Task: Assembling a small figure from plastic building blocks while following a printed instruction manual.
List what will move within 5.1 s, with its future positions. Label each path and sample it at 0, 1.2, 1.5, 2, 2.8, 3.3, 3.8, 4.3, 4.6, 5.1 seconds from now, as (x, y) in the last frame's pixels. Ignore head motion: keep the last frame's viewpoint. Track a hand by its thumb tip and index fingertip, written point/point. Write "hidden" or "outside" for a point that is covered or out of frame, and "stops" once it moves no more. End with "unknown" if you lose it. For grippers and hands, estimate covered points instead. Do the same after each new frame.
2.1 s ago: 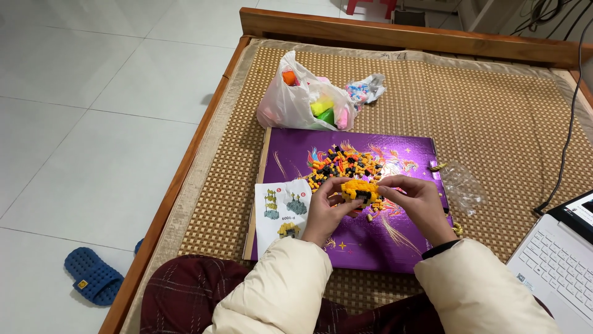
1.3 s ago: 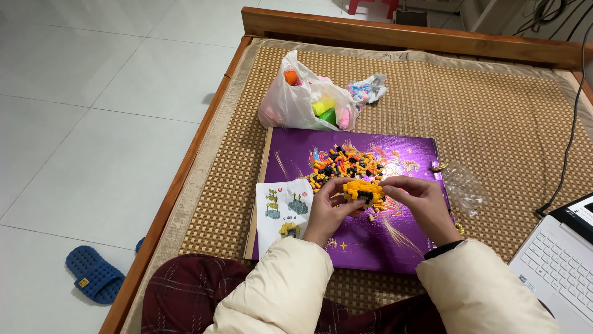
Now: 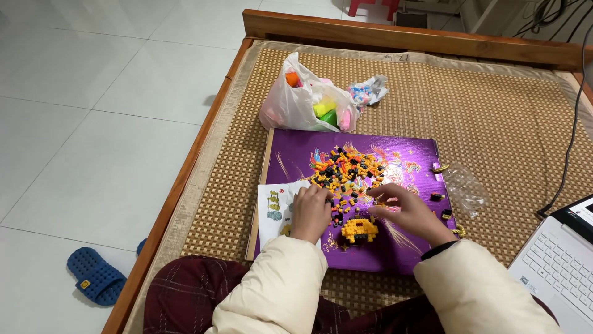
tiny yellow brick: hidden (356, 192) (363, 184) (365, 181) (364, 180) (365, 178) hidden hidden hidden hidden
left hand: (326, 204)/(330, 197) (350, 197)/(350, 195) (353, 190)/(354, 189) (357, 191)/(355, 174) (364, 185)/(357, 174) (360, 184)/(354, 176) (364, 191)/(358, 175) stops
right hand: (368, 215)/(369, 194) (360, 199)/(361, 194) (363, 188)/(363, 181) (367, 180)/(365, 174) (366, 181)/(363, 177) (368, 182)/(366, 176) (366, 182)/(362, 178) stops

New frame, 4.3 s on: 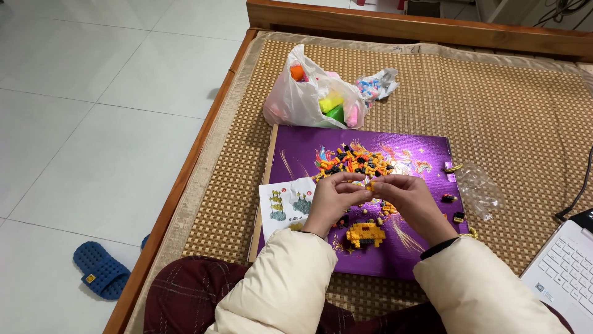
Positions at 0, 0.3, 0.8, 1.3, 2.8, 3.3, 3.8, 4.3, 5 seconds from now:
right hand: (375, 187)/(372, 183) (374, 188)/(371, 183) (375, 186)/(372, 183) (375, 186)/(371, 182) (372, 185)/(368, 178) (371, 185)/(369, 179) (371, 184)/(369, 177) (369, 186)/(368, 179) (360, 207)/(362, 200)

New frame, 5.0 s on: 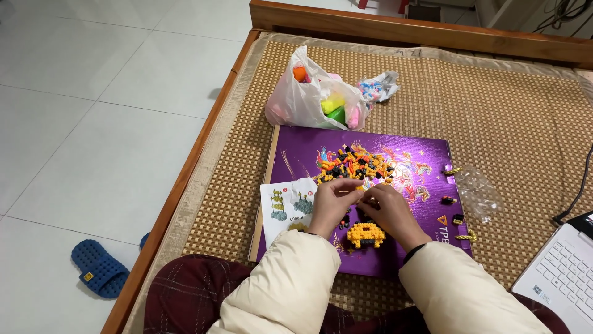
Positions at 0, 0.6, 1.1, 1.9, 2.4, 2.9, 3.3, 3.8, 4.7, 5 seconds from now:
small yellow block section: (359, 188) (354, 186) (359, 187) (366, 186) (367, 185) (369, 185) (369, 186) (357, 186) (371, 196) (363, 194)
left hand: (362, 194)/(363, 182) (358, 192)/(353, 180) (365, 194)/(361, 181) (371, 191)/(366, 179) (373, 192)/(367, 180) (375, 193)/(370, 180) (373, 195)/(369, 182) (364, 193)/(357, 184) (380, 202)/(371, 194) (373, 202)/(362, 191)
right hand: (360, 207)/(363, 201) (369, 210)/(365, 206) (372, 192)/(373, 181) (377, 181)/(371, 177) (376, 180)/(372, 176) (376, 181)/(373, 176) (372, 186)/(372, 174) (403, 196)/(403, 187) (376, 216)/(380, 208) (367, 204)/(368, 198)

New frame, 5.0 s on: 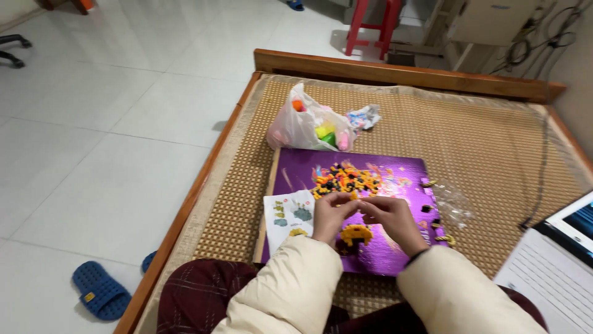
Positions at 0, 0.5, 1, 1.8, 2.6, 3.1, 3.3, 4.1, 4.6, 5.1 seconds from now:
small yellow block section: (354, 197) (359, 202) (362, 205) (364, 204) (365, 206) (365, 207) (369, 206) (333, 178) (321, 174) (336, 197)
left hand: (362, 202)/(353, 195) (356, 195)/(354, 196) (359, 204)/(356, 201) (370, 208)/(365, 203) (370, 210)/(366, 204) (370, 212)/(367, 205) (372, 211)/(369, 204) (326, 183)/(330, 183) (316, 179)/(323, 177) (331, 197)/(332, 196)
right hand: (358, 203)/(358, 200) (370, 202)/(369, 198) (374, 206)/(369, 200) (378, 205)/(374, 198) (375, 207)/(372, 200) (376, 208)/(373, 201) (375, 211)/(377, 200) (389, 210)/(390, 205) (375, 231)/(379, 214) (373, 229)/(374, 218)

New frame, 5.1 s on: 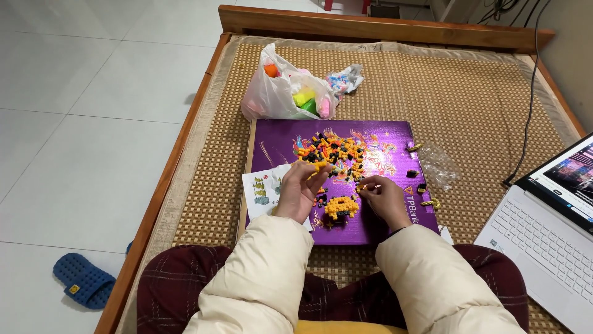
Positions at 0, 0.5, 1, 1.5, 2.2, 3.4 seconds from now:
small yellow block section: (320, 165) (301, 149) (326, 164) (339, 167) stops
tiny yellow brick: (359, 188) (357, 188) (358, 169) (344, 164) hidden hidden
left hand: (314, 165)/(315, 165) (297, 149)/(298, 149) (327, 164)/(326, 162) (343, 176)/(337, 168) (347, 177)/(341, 171) (343, 177)/(341, 171)
right hand: (360, 194)/(361, 183) (357, 190)/(357, 184) (359, 171)/(361, 165) (350, 163)/(345, 160) stops

